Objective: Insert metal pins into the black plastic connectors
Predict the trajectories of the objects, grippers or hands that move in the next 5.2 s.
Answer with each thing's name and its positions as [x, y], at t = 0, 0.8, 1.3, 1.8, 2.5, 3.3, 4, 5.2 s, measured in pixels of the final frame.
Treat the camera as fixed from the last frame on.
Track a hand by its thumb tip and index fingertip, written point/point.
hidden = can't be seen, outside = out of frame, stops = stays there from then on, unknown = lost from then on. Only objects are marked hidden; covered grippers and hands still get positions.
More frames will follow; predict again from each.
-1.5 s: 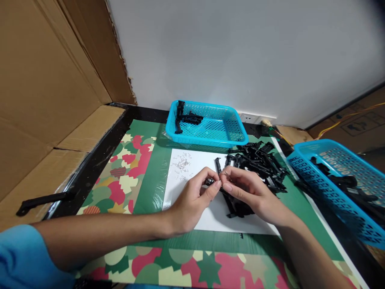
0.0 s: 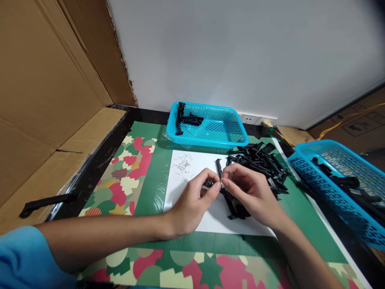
black plastic connector: [209, 183] [208, 183] [208, 182] [207, 182] [208, 181] [218, 176] [216, 193] [216, 167]
thin metal pin: [220, 181] [219, 181] [219, 179] [221, 180] [223, 182] [235, 173] [231, 176] [235, 169]
left hand: [221, 182]/[218, 189] [219, 180]/[217, 186] [220, 181]/[217, 187] [221, 179]/[219, 185] [221, 179]/[216, 187] [219, 175]/[221, 174] [211, 170]/[212, 190] [226, 181]/[219, 176]
right hand: [223, 179]/[225, 184] [222, 181]/[222, 183] [223, 181]/[220, 181] [224, 180]/[224, 184] [226, 185]/[224, 184] [238, 172]/[238, 174] [229, 179]/[232, 182] [238, 169]/[237, 171]

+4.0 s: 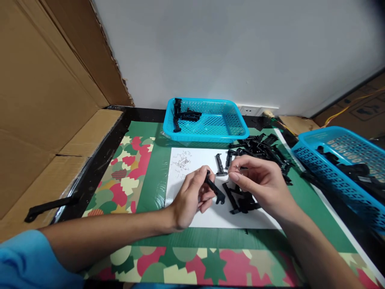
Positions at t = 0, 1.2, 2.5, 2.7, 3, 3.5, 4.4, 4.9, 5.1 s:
black plastic connector: [215, 189] [215, 162] [236, 216] [234, 214] [231, 210] [229, 207] stops
thin metal pin: [230, 171] [234, 163] [251, 208] [250, 206] [242, 202] [241, 199] [242, 201] [256, 188] [242, 181]
left hand: [208, 166]/[211, 185] [224, 176]/[218, 171] [250, 236]/[210, 243] [248, 231]/[212, 244] [244, 224]/[212, 241] [241, 220]/[212, 239] [242, 220]/[214, 237] [241, 223]/[209, 233] [239, 222]/[210, 232]
right hand: [228, 174]/[231, 176] [236, 163]/[236, 165] [242, 204]/[248, 215] [241, 205]/[246, 215] [236, 200]/[240, 208] [234, 197]/[238, 203] [234, 201]/[238, 213] [254, 194]/[242, 190] [253, 184]/[245, 184]

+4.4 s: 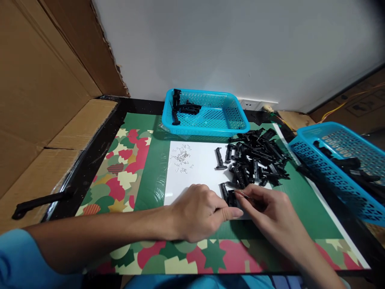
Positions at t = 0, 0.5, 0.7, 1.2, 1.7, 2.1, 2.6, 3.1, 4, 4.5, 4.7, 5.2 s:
black plastic connector: [232, 200] [233, 200] [232, 199] [232, 196] [231, 196] [231, 197] [234, 192] [238, 176] hidden hidden hidden hidden
black plastic connector: [175, 115] [175, 115] [175, 115] [175, 115] [175, 115] [175, 115] [175, 115] [175, 115] [178, 116] [226, 153] [232, 175] [250, 219]
thin metal pin: [242, 194] [257, 181] [244, 175] [239, 182] [239, 183] [238, 184] hidden hidden hidden hidden hidden hidden
left hand: [244, 212]/[215, 230] [242, 215]/[211, 225] [240, 214]/[211, 224] [236, 211]/[214, 225] [236, 211]/[215, 226] [235, 210]/[217, 227] [242, 203]/[217, 211] [219, 190]/[227, 174] [220, 189]/[226, 196] [219, 165]/[205, 148] [232, 179]/[224, 164] [237, 214]/[257, 212]
right hand: [235, 194]/[238, 206] [256, 187]/[242, 184] [255, 177]/[246, 178] [242, 168]/[241, 181] [242, 171]/[242, 184] [239, 172]/[242, 188] [254, 186]/[239, 183] [244, 166]/[245, 159] [182, 121]/[181, 121] [244, 152]/[245, 154] [254, 173]/[247, 173] [214, 158]/[212, 161]

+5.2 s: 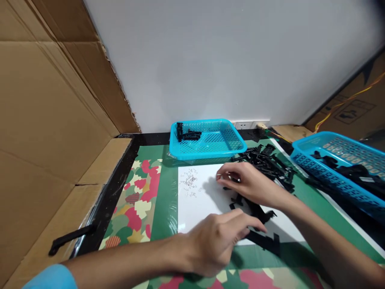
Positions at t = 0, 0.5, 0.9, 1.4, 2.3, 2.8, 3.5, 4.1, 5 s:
black plastic connector: [260, 239] [264, 259] [213, 182] [241, 210] [224, 195] [227, 203] [220, 190] [222, 189] [223, 191]
thin metal pin: hidden hidden [217, 171] [228, 175] [227, 178] [234, 174] [232, 181] [233, 182] [235, 185]
left hand: [247, 235]/[267, 232] [272, 279]/[259, 249] [217, 184]/[223, 184] [241, 217]/[244, 217] [229, 196]/[232, 201] [240, 206]/[231, 205] [223, 189]/[225, 193] [222, 192]/[225, 199] [227, 199]/[229, 205]
right hand: [218, 180]/[218, 183] [201, 189]/[201, 190] [217, 173]/[217, 174] [228, 178]/[228, 176] [229, 179]/[222, 177] [235, 173]/[232, 178] [235, 183]/[227, 181] [235, 182]/[238, 183] [234, 184]/[239, 186]

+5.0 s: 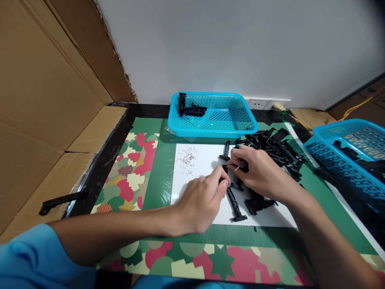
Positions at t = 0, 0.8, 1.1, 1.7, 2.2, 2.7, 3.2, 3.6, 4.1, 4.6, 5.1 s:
black plastic connector: [224, 173] [224, 174] [223, 173] [223, 173] [223, 172] [222, 172] [221, 171] [224, 170] [229, 168] [238, 170] [224, 170]
thin metal pin: [237, 168] [230, 175] [237, 158] [233, 157] [230, 159] [229, 162] [227, 162] [227, 160] hidden hidden hidden
left hand: [226, 181]/[228, 187] [223, 179]/[225, 185] [224, 179]/[225, 186] [223, 178]/[223, 185] [222, 178]/[224, 185] [221, 178]/[223, 185] [220, 175]/[221, 183] unknown
right hand: [236, 167]/[242, 169] [229, 166]/[237, 174] [238, 157]/[240, 158] [232, 147]/[232, 154] [229, 150]/[230, 158] [227, 152]/[231, 160] [227, 152]/[231, 163] [227, 150]/[231, 161] [235, 171]/[225, 170] [241, 152]/[234, 152] [193, 111]/[194, 104]

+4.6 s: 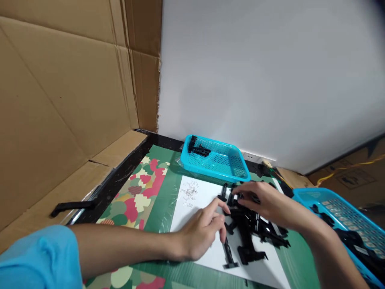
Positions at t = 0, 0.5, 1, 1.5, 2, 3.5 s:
black plastic connector: [233, 212] [221, 210] stops
black plastic connector: hidden [199, 149] [215, 157] [227, 211] [228, 245] [213, 211]
left hand: [225, 215]/[230, 214] [224, 227]/[228, 235] [218, 198]/[218, 199] [225, 208]/[224, 209] [232, 258]/[233, 248] [226, 207]/[220, 213]
right hand: [237, 195]/[232, 194] [200, 150]/[202, 145] [228, 163]/[227, 166] [232, 212]/[236, 218] [215, 188]/[210, 189] [228, 203]/[226, 209]

